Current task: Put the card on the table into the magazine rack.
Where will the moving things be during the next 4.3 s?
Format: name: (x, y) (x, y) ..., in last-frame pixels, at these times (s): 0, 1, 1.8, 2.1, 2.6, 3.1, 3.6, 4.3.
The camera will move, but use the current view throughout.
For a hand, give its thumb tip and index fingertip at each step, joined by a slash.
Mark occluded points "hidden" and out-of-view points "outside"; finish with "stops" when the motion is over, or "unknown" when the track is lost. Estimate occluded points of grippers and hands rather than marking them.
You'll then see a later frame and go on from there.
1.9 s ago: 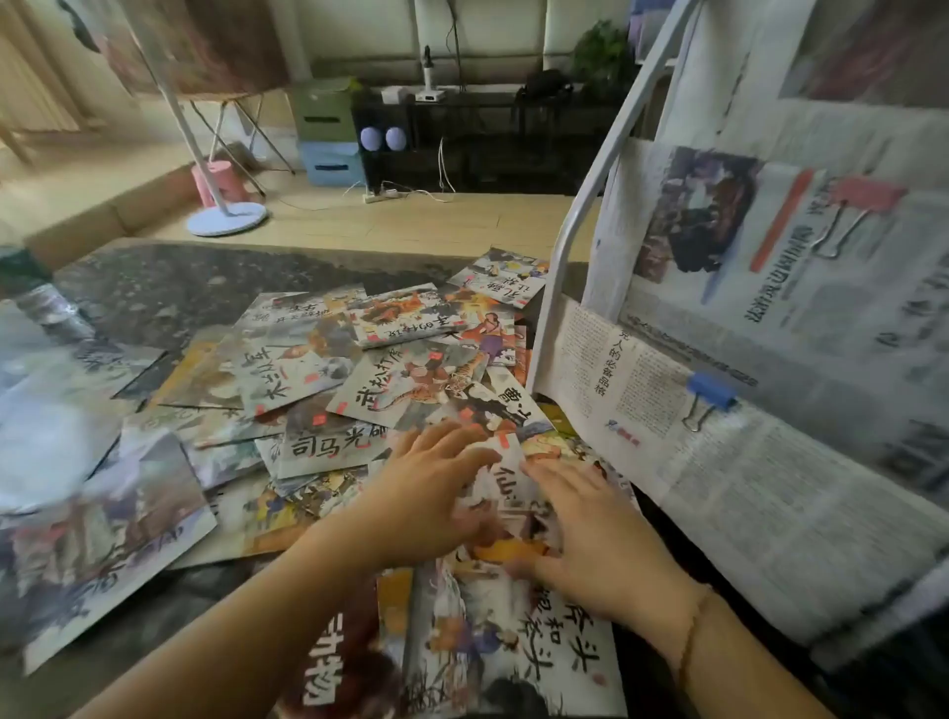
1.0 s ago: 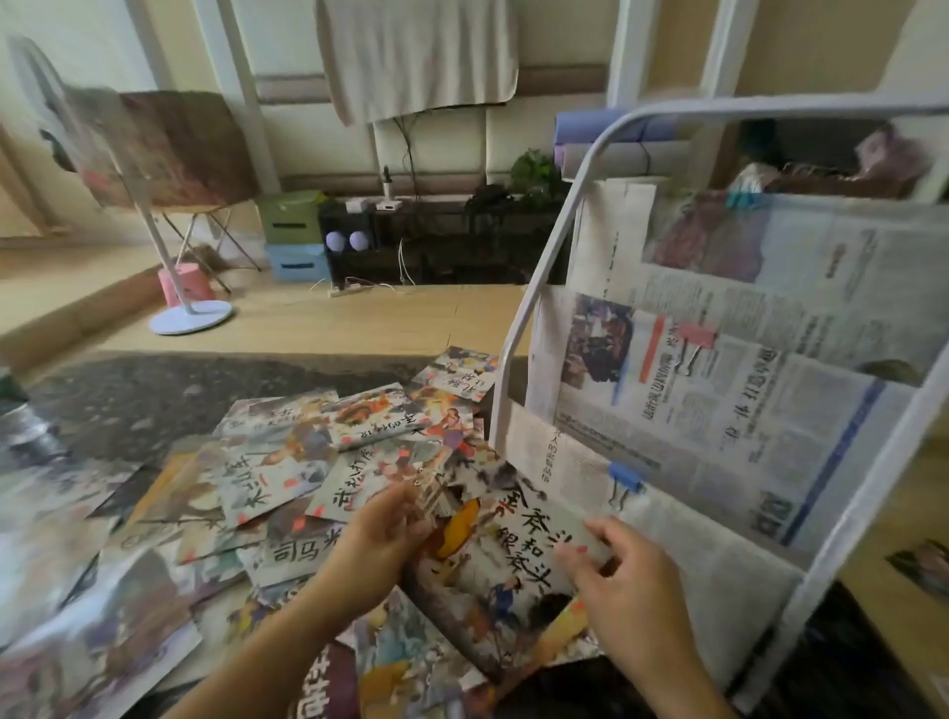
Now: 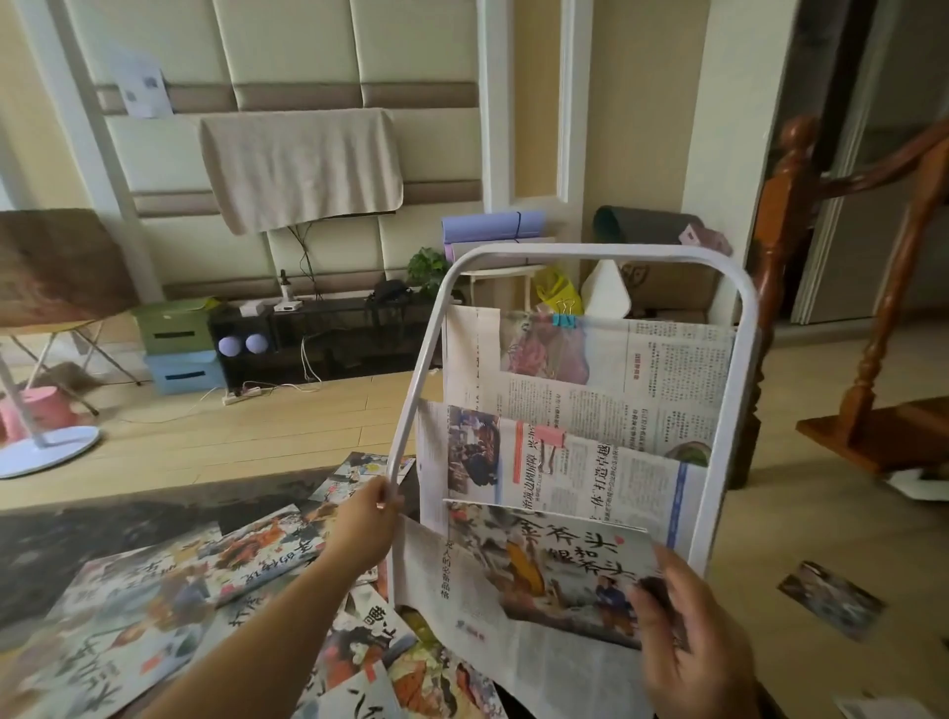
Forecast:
golden axe story card (金斧头和银斧头): (560, 578) (646, 586) (698, 581) (552, 468) (500, 317) (501, 404) (503, 414) (502, 397)
Eight Immortals story card (八仙过海): (348, 700) (348, 700) (348, 700) hidden hidden hidden hidden outside
left hand: (398, 494)/(400, 502) (390, 546)/(393, 567) (407, 537)/(382, 489) (445, 424)/(420, 355) (441, 277)/(438, 236) (451, 352)/(448, 347) (442, 376)/(450, 358) outside
right hand: (637, 571)/(641, 524) (692, 622)/(730, 569) (718, 601)/(739, 580) (609, 480)/(618, 456) (552, 277)/(547, 232) (537, 367)/(530, 335) (546, 393)/(541, 367) outside

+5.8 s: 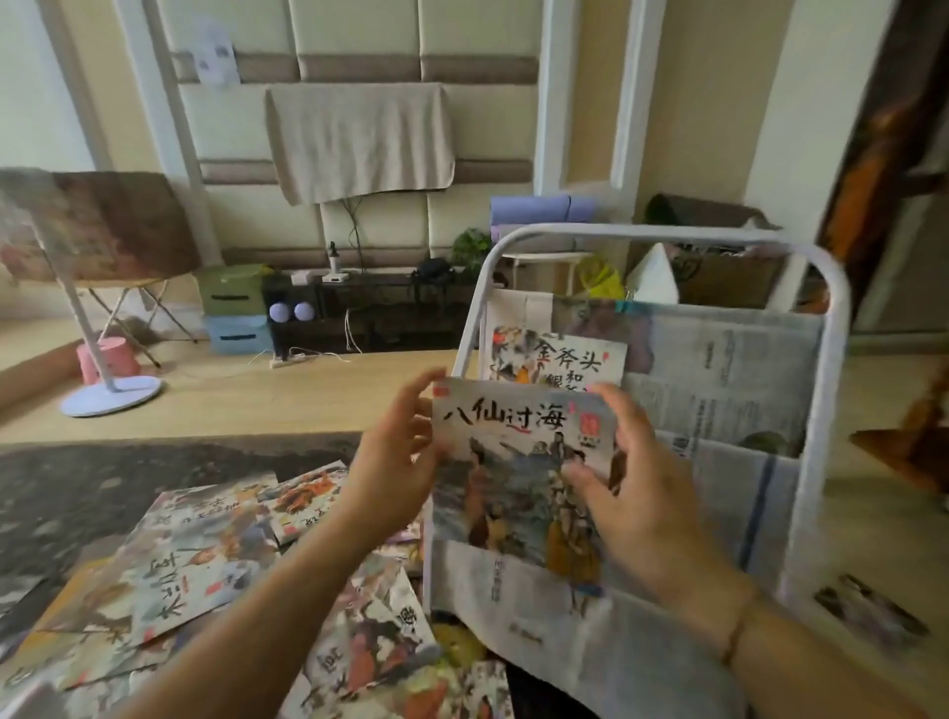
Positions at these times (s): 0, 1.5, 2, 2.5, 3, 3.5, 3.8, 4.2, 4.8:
Eight Immortals story card (八仙过海): (522, 482) (548, 389) (549, 383) (556, 377) stops
yellow archer story card (后羿射日): (423, 697) (423, 697) (423, 697) outside outside outside outside outside outside
left hand: (448, 437)/(448, 367) (495, 364)/(495, 326) (490, 379)/(495, 334) outside/(333, 712) outside outside outside outside (418, 647)/(427, 651)
right hand: (558, 468)/(582, 377) (600, 364)/(600, 343) (585, 367)/(595, 343) outside/(480, 702) outside outside outside outside (553, 715)/(554, 674)

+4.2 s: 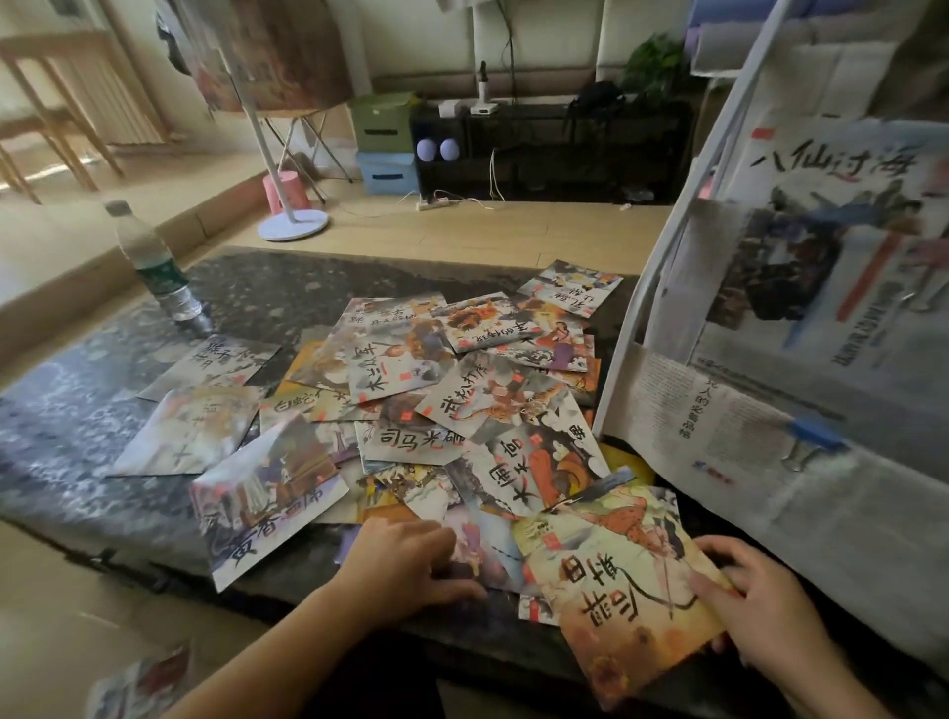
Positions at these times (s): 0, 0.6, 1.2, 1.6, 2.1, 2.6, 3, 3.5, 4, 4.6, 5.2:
yellow archer story card (后羿射日): (623, 590) (664, 547) (862, 451) outside outside outside outside outside stops
Monkey King story card (大闹天宫): (531, 467) (531, 467) (531, 467) (531, 467) (531, 467) (531, 467) (531, 467) (531, 467) (531, 483) (581, 377) (606, 423)
purple animal magazine: (400, 546) (371, 548) stops
left hand: (487, 579)/(436, 564) (608, 456)/(617, 461) (687, 421)/(715, 411) outside outside outside outside/(948, 241) (654, 353)/(654, 339) (512, 507)/(478, 438) (514, 444)/(472, 407) (550, 443)/(546, 449)
right hand: (684, 576)/(685, 555) (769, 545)/(762, 512) (911, 477)/outside outside outside outside outside (767, 415)/(766, 379) (555, 505)/(590, 473) (623, 436)/(629, 415) (691, 416)/(696, 395)

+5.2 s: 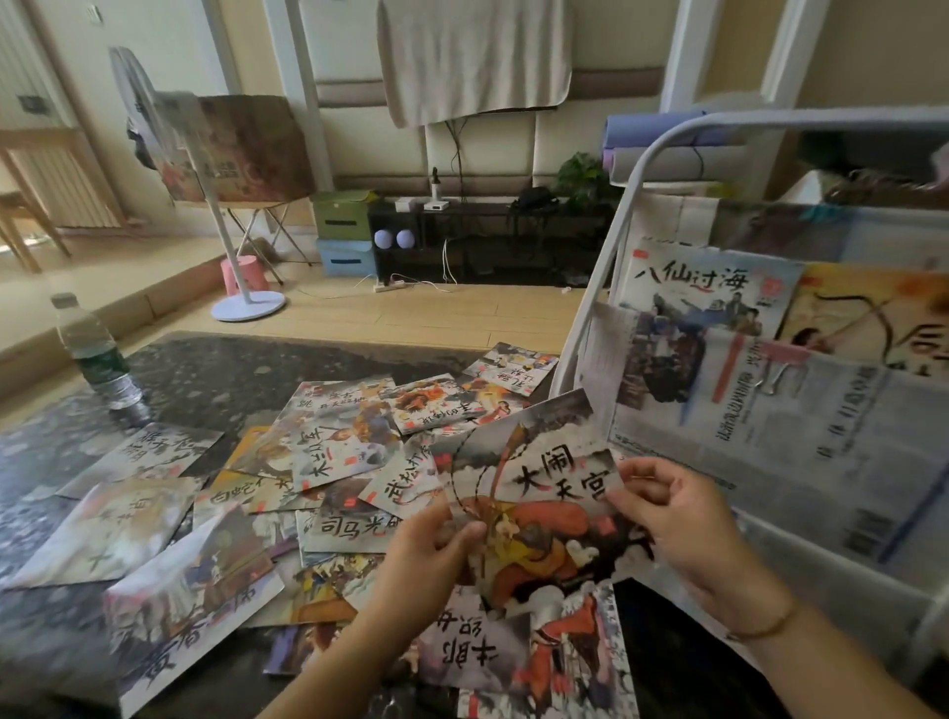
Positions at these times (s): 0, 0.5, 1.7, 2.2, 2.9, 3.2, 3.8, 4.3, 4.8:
Monkey King story card (大闹天宫): (531, 501) (761, 356) (917, 331) (906, 323) hidden hidden hidden hidden (925, 332)
story card with boy and curtains (黄香温席): (190, 605) (190, 605) (190, 605) (190, 605) (190, 605) (193, 593) (196, 581) (316, 450) (488, 420)
left hand: (481, 523)/(479, 529) (633, 378)/(640, 365) (807, 317)/(797, 326) (803, 314)/(796, 320) (300, 485)/(293, 463) (211, 597)/(183, 557) (209, 608)/(178, 554) (262, 513)/(271, 523) (415, 470)/(415, 485)
right hand: (603, 491)/(606, 471) (781, 343)/(816, 230) outside (944, 313)/(944, 277) (346, 506)/(350, 470) (262, 571)/(284, 552) (256, 572)/(259, 561) (386, 475)/(389, 467) (541, 367)/(543, 339)

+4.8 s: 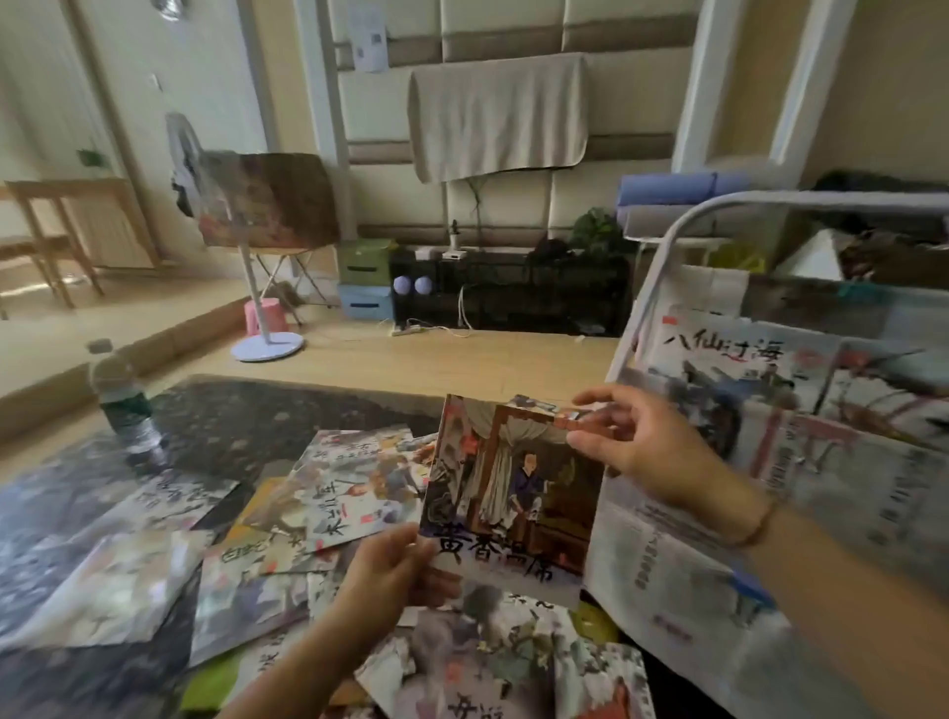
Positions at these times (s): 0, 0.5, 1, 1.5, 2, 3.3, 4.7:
story card with boy and curtains (黄香温席): (512, 494) (798, 433) outside outside outside hidden hidden
zodiac dragon story card (十二生肖): (111, 589) hidden hidden hidden hidden (115, 584) (52, 673)
left hand: (432, 540)/(432, 557) (645, 474)/(649, 491) (837, 349)/(830, 331) (828, 388)/(818, 410) (817, 386)/(816, 406) (166, 612)/(171, 582) outside
right hand: (566, 439)/(567, 409) (777, 385)/(766, 324) outside outside outside (248, 595)/(244, 549) (47, 611)/(98, 542)

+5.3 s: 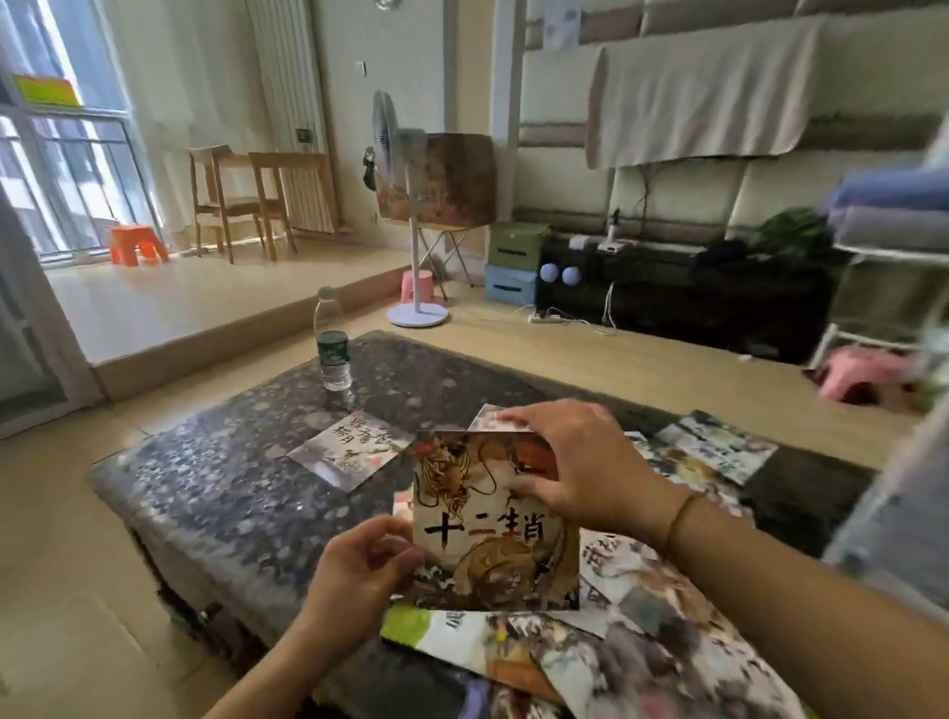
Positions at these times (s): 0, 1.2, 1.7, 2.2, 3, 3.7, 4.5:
zodiac dragon story card (十二生肖): (494, 519) outside outside outside hidden hidden hidden
monkey and moon story card (猴子捞月): (351, 449) (351, 449) (351, 449) (351, 449) (351, 449) (351, 449) (261, 575)
left hand: (418, 558)/(420, 548) outside outside outside (430, 508)/(427, 486) (355, 524)/(346, 490) (211, 589)/(216, 622)
right hand: (505, 473)/(498, 411) outside outside outside (484, 531)/(484, 481) (351, 496)/(354, 467) (286, 562)/(294, 534)

